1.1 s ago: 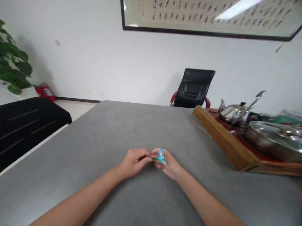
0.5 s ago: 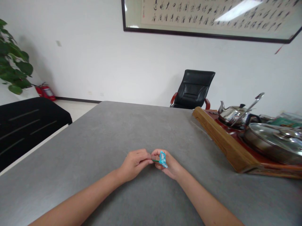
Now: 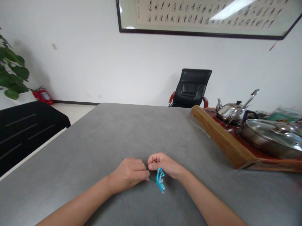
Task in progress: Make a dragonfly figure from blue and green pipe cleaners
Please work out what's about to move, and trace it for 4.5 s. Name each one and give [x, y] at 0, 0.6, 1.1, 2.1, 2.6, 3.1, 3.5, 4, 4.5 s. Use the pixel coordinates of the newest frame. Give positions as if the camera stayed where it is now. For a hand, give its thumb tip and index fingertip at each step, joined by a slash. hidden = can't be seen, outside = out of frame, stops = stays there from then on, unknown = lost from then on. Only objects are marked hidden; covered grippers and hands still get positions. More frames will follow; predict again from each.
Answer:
blue pipe cleaner figure with green stem: [159, 181] [150, 152] [150, 150] [157, 166] [157, 169] [150, 149] [148, 147] [156, 165] [157, 168]
left hand: [149, 177]/[146, 179] [142, 157]/[142, 160] [142, 154]/[143, 157] [145, 162]/[148, 164] [145, 162]/[147, 164] [139, 155]/[142, 154] [139, 153]/[141, 154] [144, 161]/[147, 163] [145, 162]/[148, 164]
right hand: [148, 168]/[150, 168] [149, 161]/[148, 164] [152, 158]/[150, 162] [151, 160]/[154, 162] [153, 160]/[154, 163] [151, 160]/[148, 162] [149, 157]/[149, 162] [150, 159]/[153, 163] [153, 156]/[155, 159]

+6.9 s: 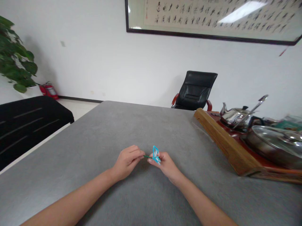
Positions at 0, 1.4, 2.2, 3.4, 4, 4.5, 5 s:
blue pipe cleaner figure with green stem: [154, 156] [150, 148] [153, 154] [157, 168] [151, 148] [150, 148] [154, 156]
left hand: [143, 156]/[145, 158] [140, 152]/[142, 152] [141, 155]/[145, 156] [145, 161]/[146, 162] [140, 153]/[143, 154] [141, 153]/[143, 155] [143, 157]/[146, 159]
right hand: [148, 160]/[153, 164] [152, 158]/[148, 162] [149, 158]/[153, 161] [153, 156]/[154, 161] [152, 161]/[150, 165] [152, 159]/[149, 163] [149, 159]/[153, 162]

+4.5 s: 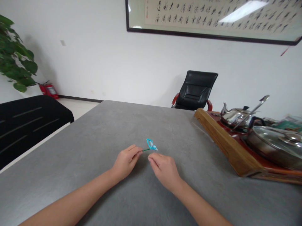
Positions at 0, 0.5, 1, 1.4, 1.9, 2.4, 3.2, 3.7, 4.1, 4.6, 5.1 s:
blue pipe cleaner figure with green stem: [150, 148] [154, 156] [158, 173] [155, 166] [151, 149] [149, 146] [157, 163] [158, 173] [152, 150] stops
left hand: [141, 153]/[143, 155] [143, 157]/[145, 159] [146, 164]/[148, 168] [144, 160]/[146, 161] [140, 152]/[142, 153] [141, 151]/[143, 153] [147, 160]/[147, 164] [148, 167]/[147, 168] [141, 154]/[143, 157] [142, 152]/[143, 154] [142, 151]/[143, 155]

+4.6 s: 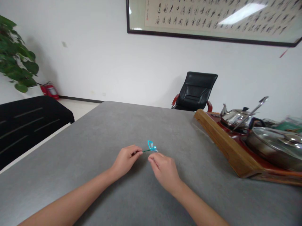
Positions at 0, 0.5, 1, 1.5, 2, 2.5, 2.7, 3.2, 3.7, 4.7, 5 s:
blue pipe cleaner figure with green stem: [151, 148] [152, 149] [157, 170] [153, 154] [152, 151] [152, 149] [154, 155] [158, 173] [152, 152] [155, 153] [159, 170]
left hand: [142, 152]/[143, 155] [142, 152]/[143, 155] [147, 163]/[148, 167] [142, 157]/[145, 159] [141, 154]/[145, 156] [142, 152]/[144, 155] [144, 155]/[144, 160] [146, 166]/[147, 169] [140, 155]/[144, 157] [143, 154]/[142, 158] [147, 163]/[147, 169]
right hand: [152, 159]/[149, 162] [149, 158]/[151, 163] [152, 157]/[153, 161] [152, 159]/[149, 162] [152, 161]/[149, 165] [148, 159]/[149, 165] [148, 160]/[151, 163] [152, 160]/[153, 162] [151, 162]/[149, 166] [149, 160]/[153, 165] [154, 160]/[155, 163]

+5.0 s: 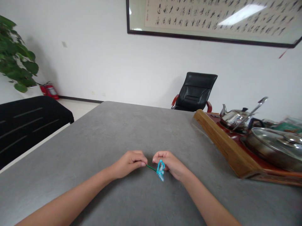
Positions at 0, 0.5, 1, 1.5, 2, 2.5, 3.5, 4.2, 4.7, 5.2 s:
blue pipe cleaner figure with green stem: [159, 171] [153, 154] [152, 150] [155, 156] [159, 175] [153, 153] [157, 158] [157, 161] [153, 149] [152, 147]
left hand: [147, 163]/[147, 169] [141, 155]/[144, 159] [141, 152]/[142, 156] [143, 155]/[144, 160] [146, 166]/[147, 170] [140, 155]/[143, 157] [144, 156]/[145, 161] [144, 160]/[146, 163] [141, 153]/[143, 156] [141, 151]/[141, 155]
right hand: [153, 160]/[155, 163] [152, 159]/[150, 163] [152, 161]/[150, 165] [148, 161]/[153, 165] [152, 161]/[154, 164] [150, 162]/[149, 166] [149, 160]/[152, 164] [153, 158]/[151, 162] [152, 160]/[152, 165] [151, 159]/[149, 163]

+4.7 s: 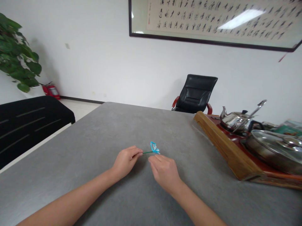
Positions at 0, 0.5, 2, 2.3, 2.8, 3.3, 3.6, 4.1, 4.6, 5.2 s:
blue pipe cleaner figure with green stem: [153, 150] [152, 148] [154, 152] [156, 152] [155, 149] [158, 160] [160, 175] [157, 152] [154, 148] [159, 163]
left hand: [141, 154]/[144, 156] [141, 152]/[142, 156] [142, 154]/[144, 156] [142, 156]/[146, 158] [142, 153]/[144, 156] [144, 156]/[146, 161] [146, 164]/[148, 168] [140, 154]/[143, 156] [140, 152]/[142, 154] [144, 158]/[146, 162]
right hand: [153, 161]/[152, 166] [152, 160]/[149, 163] [152, 162]/[152, 166] [154, 160]/[153, 164] [153, 159]/[150, 162] [152, 158]/[153, 162] [154, 156]/[155, 161] [151, 160]/[149, 164] [150, 159]/[149, 165] [152, 158]/[154, 163]

